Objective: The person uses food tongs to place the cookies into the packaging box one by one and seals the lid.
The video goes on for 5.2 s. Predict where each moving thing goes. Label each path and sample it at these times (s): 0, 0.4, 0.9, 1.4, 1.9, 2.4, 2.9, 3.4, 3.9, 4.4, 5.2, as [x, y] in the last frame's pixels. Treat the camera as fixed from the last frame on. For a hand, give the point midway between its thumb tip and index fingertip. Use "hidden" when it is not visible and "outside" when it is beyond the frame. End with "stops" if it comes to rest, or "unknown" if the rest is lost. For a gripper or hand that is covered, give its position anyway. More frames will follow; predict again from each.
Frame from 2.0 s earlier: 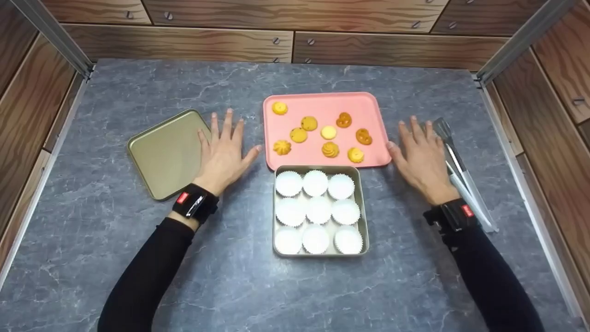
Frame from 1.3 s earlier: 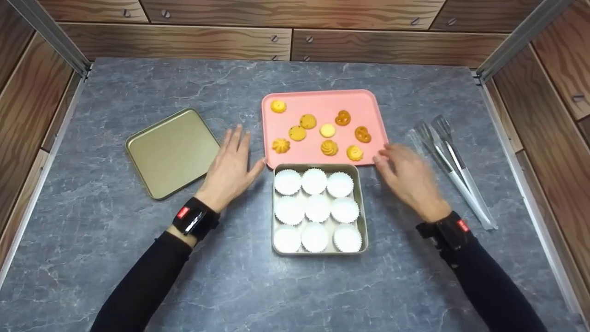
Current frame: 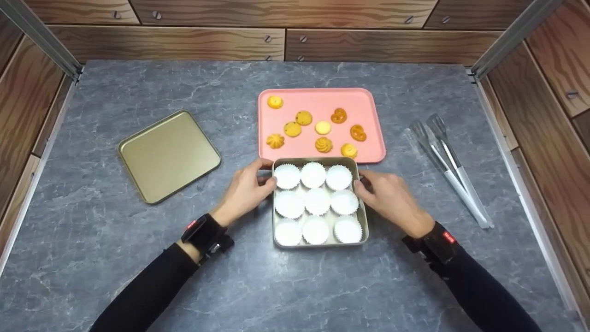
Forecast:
metal food tongs: [452, 171] [452, 171] [452, 171] [450, 170] [443, 159] [402, 168] [395, 171] stops
right hand: [362, 186] [387, 166] [441, 157] [451, 174] [442, 161] [408, 172] [399, 176] stops

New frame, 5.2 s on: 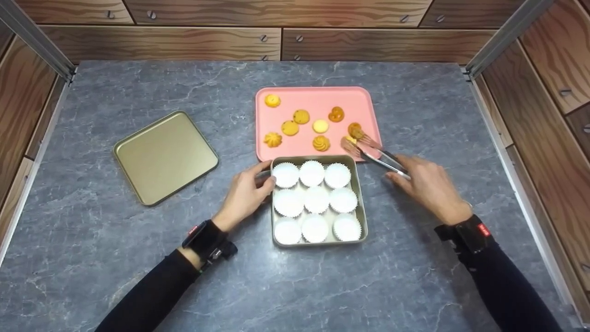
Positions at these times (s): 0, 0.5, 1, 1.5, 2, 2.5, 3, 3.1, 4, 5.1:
metal food tongs: [394, 166] [399, 164] [353, 184] [342, 185] [343, 184] [371, 161] [395, 149] [397, 150] [395, 151] [390, 169]
round yellow ridged cookie: [351, 142] [347, 133] [297, 166] [284, 175] [287, 175] stops
brown pretzel-shaped cookie: [355, 130] [355, 130] [355, 130] [355, 130] [355, 130] [355, 130] [355, 130] [355, 130] [358, 123] [334, 139]
left hand: [282, 174] [282, 173] [283, 176] [284, 188] [284, 188] [286, 184] stops
right hand: [396, 172] [398, 168] [359, 188] [343, 191] [344, 189] [374, 164] [395, 152] [397, 152] [396, 158] [389, 173]

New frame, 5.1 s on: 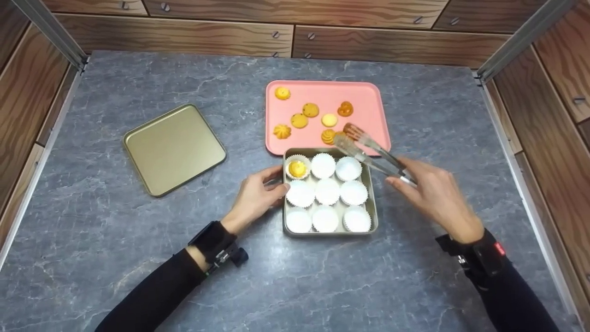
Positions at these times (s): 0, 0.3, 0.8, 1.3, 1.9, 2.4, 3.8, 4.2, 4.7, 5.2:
metal food tongs: [398, 171] [387, 179] [383, 184] [380, 182] [380, 176] [383, 151] [381, 132] [383, 133] [383, 134] [396, 141]
brown pretzel-shaped cookie: [344, 137] [331, 153] [327, 163] [324, 163] [321, 169] stops
right hand: [397, 174] [387, 184] [380, 187] [377, 186] [380, 179] [385, 154] [385, 145] [386, 142] [385, 140] [396, 145]

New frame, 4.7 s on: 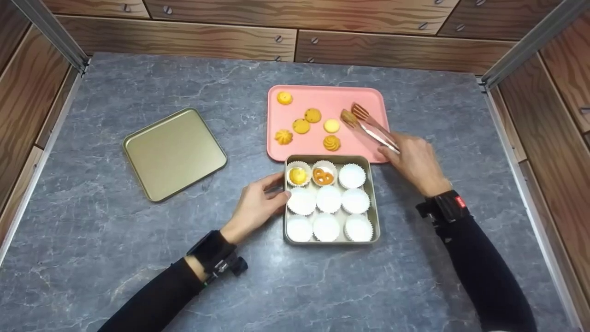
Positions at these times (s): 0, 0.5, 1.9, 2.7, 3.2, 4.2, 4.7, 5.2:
metal food tongs: [386, 141] [399, 149] [422, 199] [419, 198] [399, 179] [380, 152] [384, 152] [386, 154]
brown pretzel-shaped cookie: [349, 116] [357, 118] [357, 172] [350, 177] stops
right hand: [388, 148] [399, 152] [415, 200] [409, 197] [395, 180] [380, 162] [383, 161] [386, 163]

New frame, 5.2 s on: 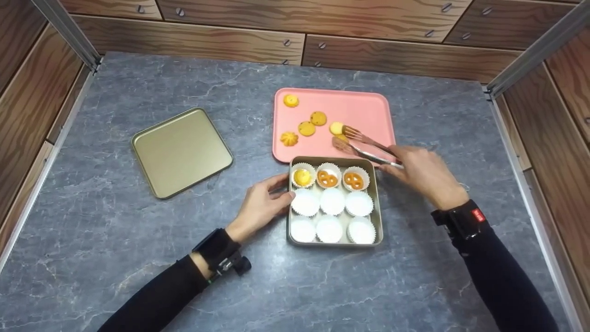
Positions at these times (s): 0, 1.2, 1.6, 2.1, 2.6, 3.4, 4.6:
metal food tongs: [390, 159] [398, 167] [390, 185] [374, 205] [371, 209] [373, 195] [345, 144]
golden swirl cookie: [340, 141] [339, 140] [327, 161] [312, 187] [305, 199] [302, 205] [302, 205]
right hand: [390, 168] [397, 172] [389, 190] [376, 209] [366, 214] [373, 200] [347, 156]

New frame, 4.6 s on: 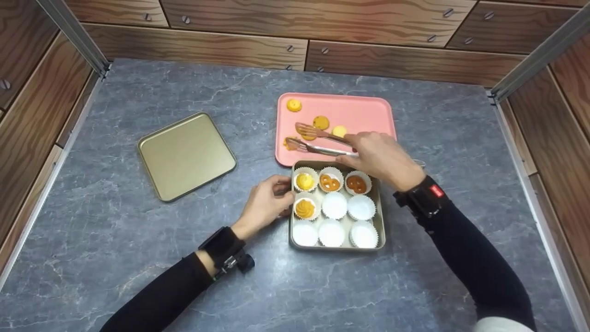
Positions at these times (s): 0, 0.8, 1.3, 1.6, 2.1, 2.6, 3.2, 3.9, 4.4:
metal food tongs: [348, 148] [342, 145] [345, 147] [347, 147] [345, 147] [349, 147] [352, 148] [345, 145] [360, 148]
golden star-shaped cookie: [291, 144] [293, 142] [295, 142] [296, 142] [295, 141] [298, 139] [299, 144] [296, 140] [311, 137]

